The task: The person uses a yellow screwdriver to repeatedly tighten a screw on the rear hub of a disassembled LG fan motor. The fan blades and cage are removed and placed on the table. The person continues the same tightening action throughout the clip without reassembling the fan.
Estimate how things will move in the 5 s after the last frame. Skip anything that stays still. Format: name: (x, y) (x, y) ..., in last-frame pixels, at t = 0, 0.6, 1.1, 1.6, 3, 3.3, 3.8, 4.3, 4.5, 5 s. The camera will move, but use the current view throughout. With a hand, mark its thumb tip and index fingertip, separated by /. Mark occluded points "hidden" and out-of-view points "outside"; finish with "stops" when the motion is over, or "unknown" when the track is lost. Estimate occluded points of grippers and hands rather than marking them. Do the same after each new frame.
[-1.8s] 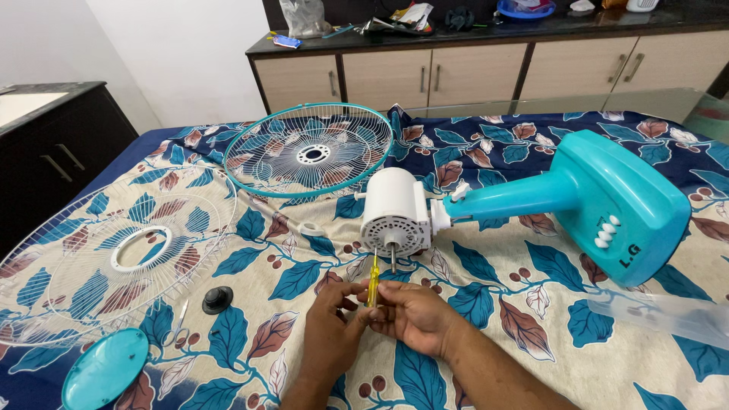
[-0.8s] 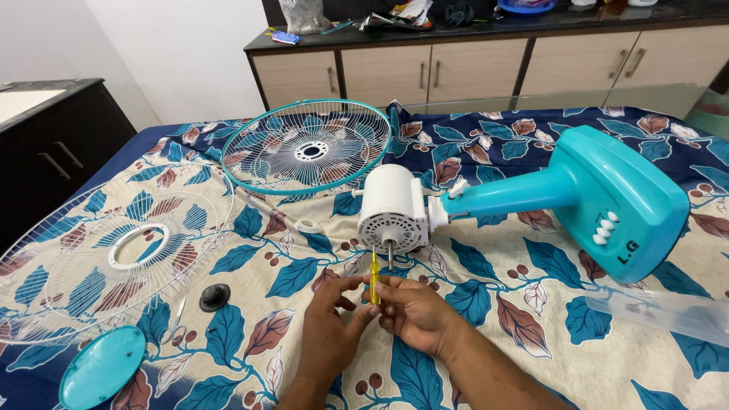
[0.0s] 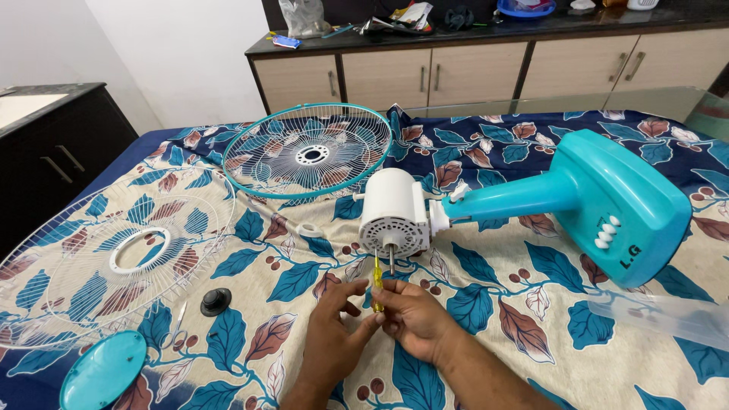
yellow screwdriver: (377, 281) (376, 282) (376, 281) (376, 282) (375, 282) (375, 281) (375, 282) (377, 284) (384, 298) (468, 265)
left hand: (381, 321)/(366, 281) (380, 316)/(368, 284) (378, 317)/(361, 285) (381, 316)/(363, 280) (378, 315)/(370, 290) (379, 317)/(370, 290) (376, 318)/(369, 290) (379, 320)/(360, 285) (384, 334)/(364, 284) (375, 297)/(373, 290)
right hand: (377, 285)/(371, 284) (382, 290)/(370, 291) (380, 286)/(372, 285) (388, 288)/(370, 285) (386, 287)/(367, 286) (380, 281)/(371, 280) (387, 289)/(371, 284) (377, 287)/(369, 284) (389, 301)/(373, 295) (456, 271)/(475, 273)

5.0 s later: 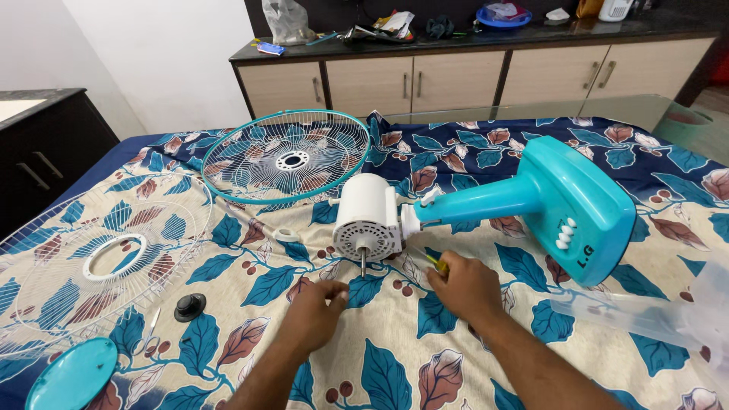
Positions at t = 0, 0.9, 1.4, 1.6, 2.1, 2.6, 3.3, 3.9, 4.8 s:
left hand: (346, 295)/(346, 289) (355, 240)/(357, 250) (352, 242)/(357, 248) stops

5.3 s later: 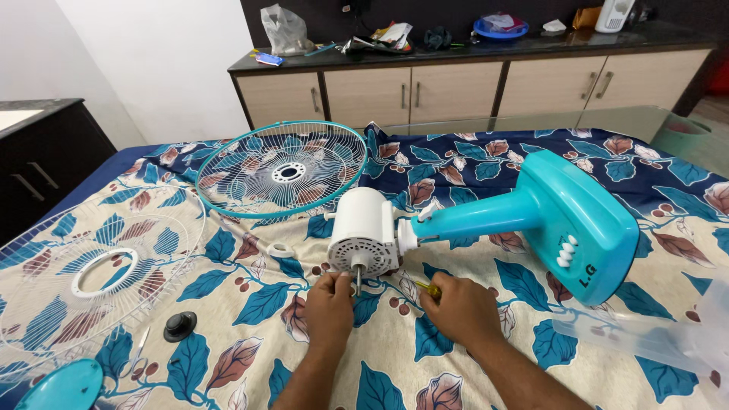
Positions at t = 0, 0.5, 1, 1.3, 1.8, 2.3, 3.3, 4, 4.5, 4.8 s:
yellow screwdriver: (426, 288) (415, 321) outside outside (214, 398) outside outside (376, 298) (372, 302) (371, 301)
left hand: (346, 273)/(354, 282) (222, 315)/(222, 314) (146, 368)/(142, 361) (155, 369)/(153, 362) (181, 362)/(174, 348) (230, 401)/(227, 399) (326, 360)/(314, 387) (351, 305)/(346, 303) (372, 340)/(359, 303) (369, 339)/(359, 309)
right hand: (421, 291)/(438, 297) (407, 319)/(424, 320) outside/(325, 402) (213, 406)/(240, 395) (217, 400)/(208, 373) outside/(233, 404) outside/(308, 403) (376, 289)/(368, 291) (375, 287)/(359, 293) (373, 287)/(357, 291)

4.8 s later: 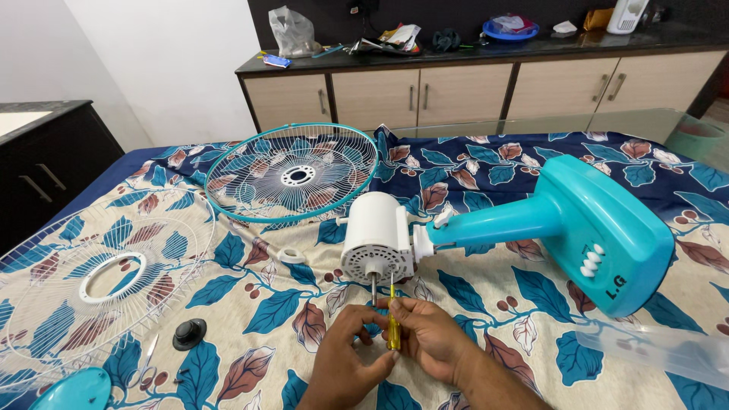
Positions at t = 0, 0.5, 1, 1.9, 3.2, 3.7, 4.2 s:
yellow screwdriver: (393, 317) (394, 318) (405, 313) (411, 284) (405, 286) (408, 267) (414, 273)
left hand: (394, 358)/(382, 326) (393, 358)/(383, 329) (391, 345)/(373, 314) (383, 337)/(368, 316) stops
right hand: (395, 301)/(377, 305) (395, 304)/(377, 308) (405, 299)/(387, 300) (413, 290)/(408, 278) (407, 292)/(406, 281) (414, 275)/(407, 267) (418, 278)/(408, 270)

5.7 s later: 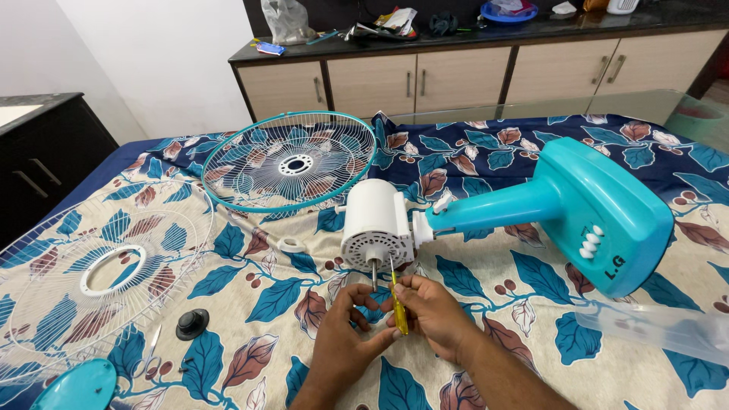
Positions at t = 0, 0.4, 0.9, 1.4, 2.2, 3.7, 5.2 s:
right hand: (399, 284)/(388, 289) (402, 283)/(385, 287) (404, 299)/(388, 294) (391, 292)/(388, 284) (385, 298)/(388, 281) (403, 293)/(387, 298) (393, 305)/(380, 296)

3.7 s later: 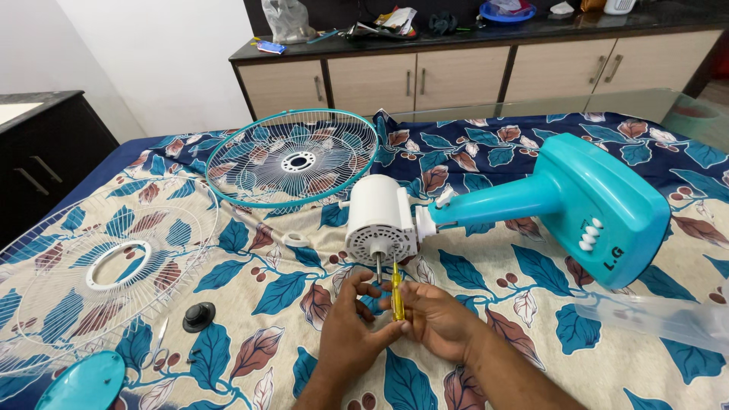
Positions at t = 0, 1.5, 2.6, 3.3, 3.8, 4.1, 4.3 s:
yellow screwdriver: (396, 292) (401, 297) (413, 251) hidden hidden hidden hidden
left hand: (407, 331)/(369, 276) (402, 328)/(370, 277) (388, 305)/(377, 284) stops
right hand: (408, 285)/(392, 290) (398, 297)/(384, 289) (422, 257)/(417, 248) (416, 245)/(422, 241) (411, 245)/(419, 240) (407, 240)/(417, 224) (406, 240)/(420, 233)

